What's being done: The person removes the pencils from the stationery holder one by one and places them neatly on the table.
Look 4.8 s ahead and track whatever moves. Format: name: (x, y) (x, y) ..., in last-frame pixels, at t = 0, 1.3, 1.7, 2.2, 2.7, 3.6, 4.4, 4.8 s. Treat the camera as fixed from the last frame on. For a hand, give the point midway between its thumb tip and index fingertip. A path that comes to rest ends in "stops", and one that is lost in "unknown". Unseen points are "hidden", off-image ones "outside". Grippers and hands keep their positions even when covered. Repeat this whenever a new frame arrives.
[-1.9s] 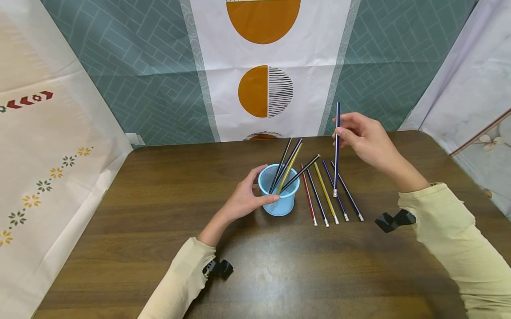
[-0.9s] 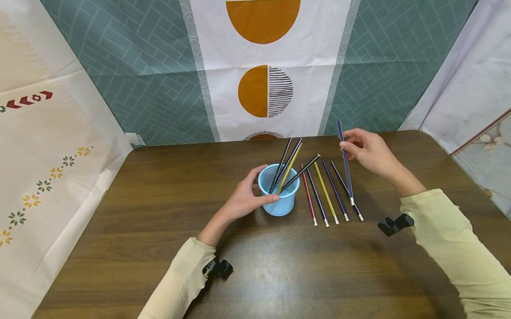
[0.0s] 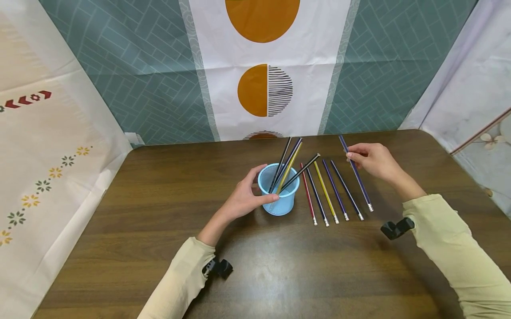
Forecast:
blue pencil: (356, 173) (361, 183) (359, 185) (358, 187) (356, 189) (359, 196) stops
right hand: (344, 154) (350, 166) (347, 169) (346, 171) (345, 172) (347, 166) (328, 163) (317, 162)

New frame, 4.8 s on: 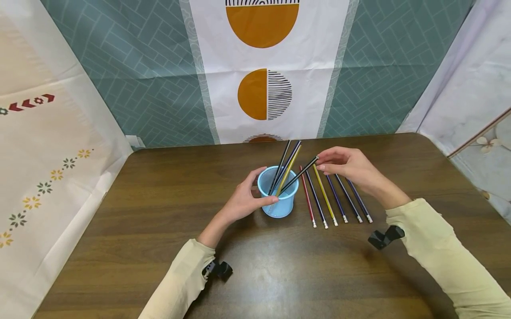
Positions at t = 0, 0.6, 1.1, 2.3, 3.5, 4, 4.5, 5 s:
black striped pencil: (299, 175) (299, 175) (288, 175) (280, 171) (290, 162) (294, 156) (304, 145) (308, 145)
right hand: (316, 164) (300, 169) (287, 168) (275, 166) (285, 152) (290, 147) (301, 131) (304, 129)

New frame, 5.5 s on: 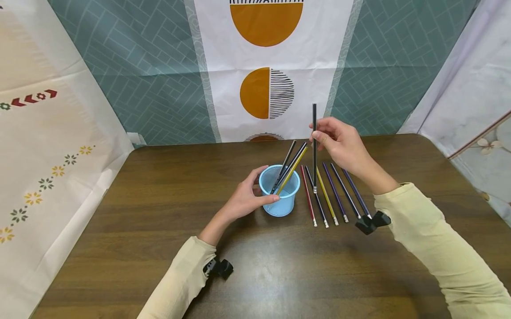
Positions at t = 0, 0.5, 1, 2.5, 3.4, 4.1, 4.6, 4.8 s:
black striped pencil: (315, 149) (325, 150) (335, 150) (350, 165) (365, 172) (373, 180) (373, 189) (372, 190)
right hand: (309, 131) (320, 131) (330, 131) (342, 147) (356, 153) (362, 162) (360, 171) (359, 172)

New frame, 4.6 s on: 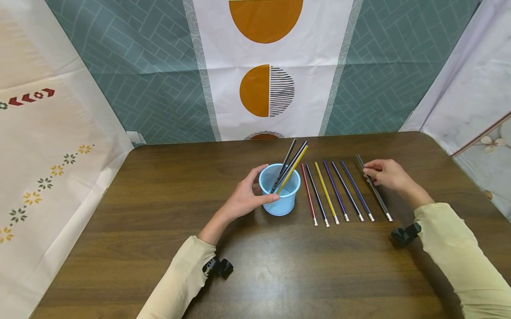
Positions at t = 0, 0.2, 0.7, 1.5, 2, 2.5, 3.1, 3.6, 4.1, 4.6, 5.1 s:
black striped pencil: (374, 188) (373, 189) (372, 190) (371, 190) (361, 175) stops
right hand: (361, 169) (360, 171) (357, 173) (356, 174) (358, 173) (359, 160) (327, 154) (306, 156) (297, 158) (288, 157) (285, 159)

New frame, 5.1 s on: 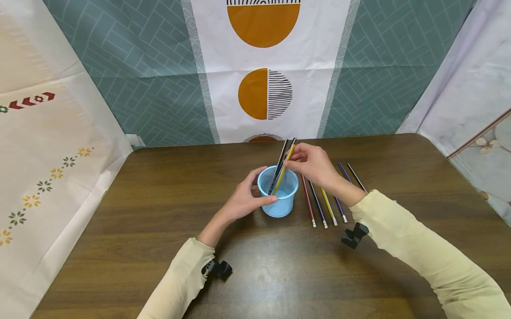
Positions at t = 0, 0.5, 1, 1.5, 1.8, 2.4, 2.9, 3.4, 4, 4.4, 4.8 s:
yellow pencil: (283, 170) (282, 170) (281, 169) (286, 168) (288, 166) (295, 160) (299, 152) (304, 142) (318, 143) (327, 148) (332, 155)
right hand: (283, 161) (278, 164) (278, 164) (282, 159) (285, 155) (292, 147) (296, 137) (304, 126) (314, 124) (322, 128) (328, 135)

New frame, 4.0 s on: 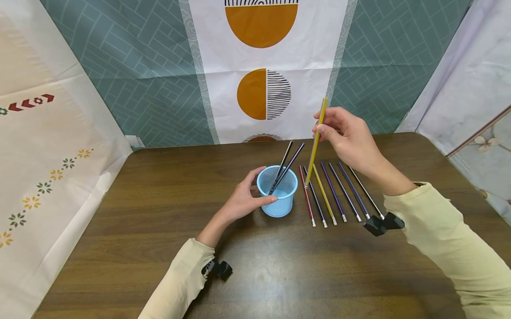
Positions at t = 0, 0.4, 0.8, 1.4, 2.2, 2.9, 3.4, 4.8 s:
yellow pencil: (316, 143) (325, 148) (330, 154) (338, 162) (350, 164) (361, 167) (370, 172) (379, 186)
right hand: (312, 124) (320, 128) (326, 134) (332, 141) (343, 143) (350, 147) (358, 152) (366, 167)

